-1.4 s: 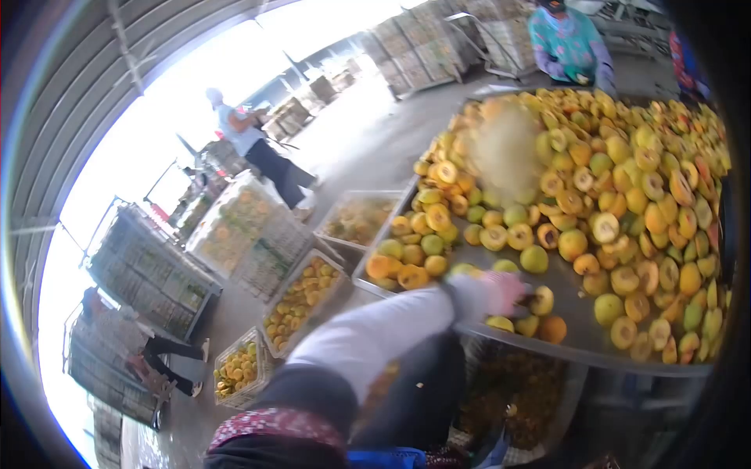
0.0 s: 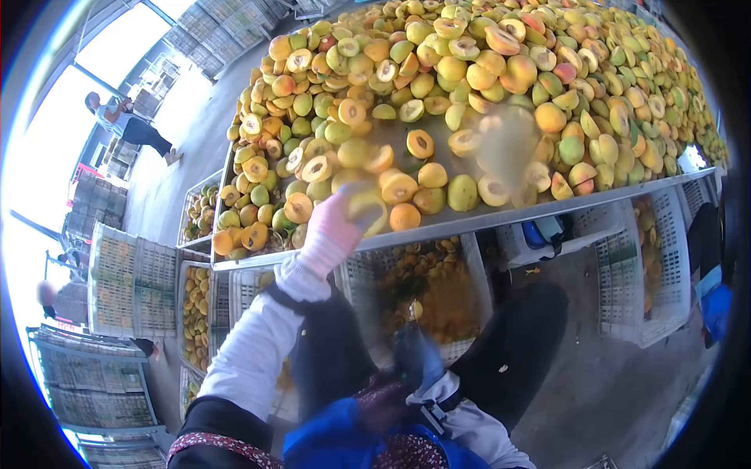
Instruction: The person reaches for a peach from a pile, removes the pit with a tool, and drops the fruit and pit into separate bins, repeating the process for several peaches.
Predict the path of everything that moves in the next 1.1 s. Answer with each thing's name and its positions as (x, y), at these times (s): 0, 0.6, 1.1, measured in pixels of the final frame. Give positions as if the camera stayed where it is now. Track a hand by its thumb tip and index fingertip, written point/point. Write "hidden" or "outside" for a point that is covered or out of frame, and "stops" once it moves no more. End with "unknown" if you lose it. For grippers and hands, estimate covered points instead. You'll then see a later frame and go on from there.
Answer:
yellow peach half: (367, 211) (363, 321) (352, 334)
left hand: (378, 208)/(368, 184) (368, 320)/(360, 307) (346, 324)/(352, 313)
right hand: (414, 324)/(401, 330) (365, 364)/(360, 359) (391, 332)/(374, 330)

